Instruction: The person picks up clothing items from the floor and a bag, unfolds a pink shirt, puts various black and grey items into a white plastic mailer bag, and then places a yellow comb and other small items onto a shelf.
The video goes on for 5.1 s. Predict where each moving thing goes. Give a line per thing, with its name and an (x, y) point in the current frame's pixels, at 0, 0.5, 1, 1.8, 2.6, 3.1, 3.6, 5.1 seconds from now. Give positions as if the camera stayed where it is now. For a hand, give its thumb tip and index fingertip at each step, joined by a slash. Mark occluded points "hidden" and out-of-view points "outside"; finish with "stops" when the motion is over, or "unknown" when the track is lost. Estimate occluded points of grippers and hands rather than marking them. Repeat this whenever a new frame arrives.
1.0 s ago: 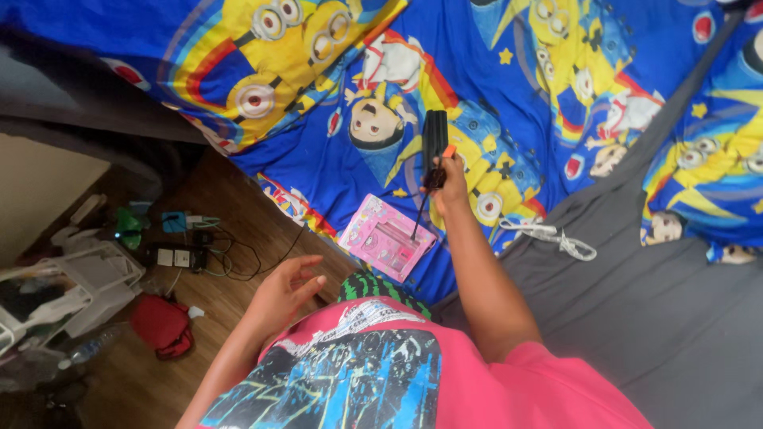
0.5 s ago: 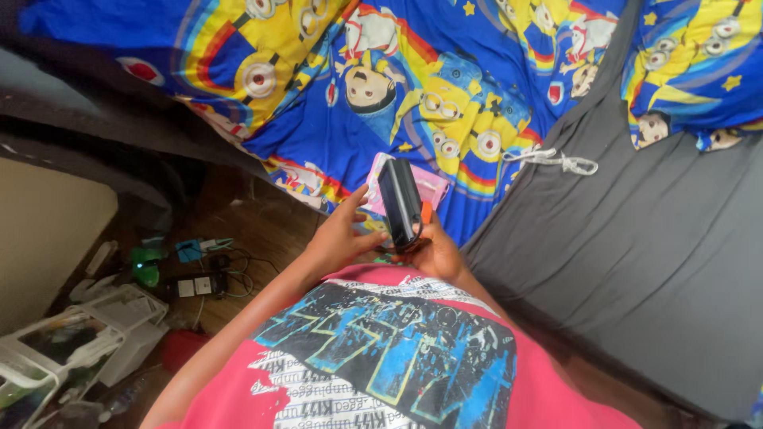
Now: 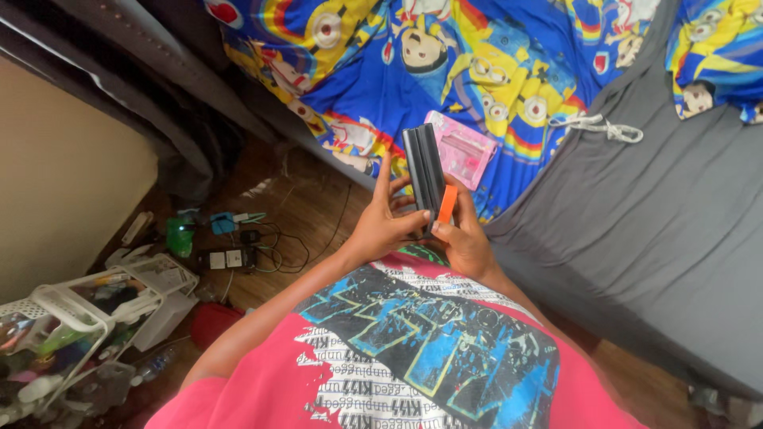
black power bank with orange strap: (426, 174) (459, 220) (487, 244) (515, 284) (556, 310) (534, 265) (527, 277) (291, 380)
left hand: (424, 216)/(384, 156) (453, 262)/(417, 187) (483, 252)/(436, 198) (500, 262)/(475, 199) (528, 330)/(545, 262) (525, 320)/(505, 223) (533, 303)/(506, 228) (248, 366)/(271, 350)
right hand: (437, 223)/(441, 174) (457, 283)/(480, 229) (502, 315)/(516, 246) (531, 337)/(554, 269) (588, 297)/(612, 307) (556, 302)/(599, 233) (544, 320)/(599, 243) (290, 382)/(286, 375)

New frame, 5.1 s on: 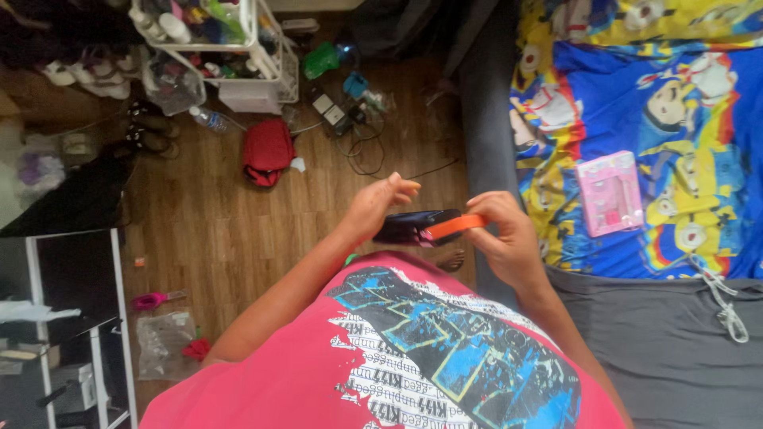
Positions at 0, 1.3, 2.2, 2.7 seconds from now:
black power bank with orange strap: (422, 228) (391, 94) (392, 87) (392, 110)
left hand: (398, 183)/(416, 190) (352, 123)/(352, 122) (340, 147)/(342, 145) (351, 133)/(351, 130)
right hand: (465, 228)/(466, 220) (389, 101)/(389, 104) (388, 94)/(393, 92) (365, 154)/(367, 150)

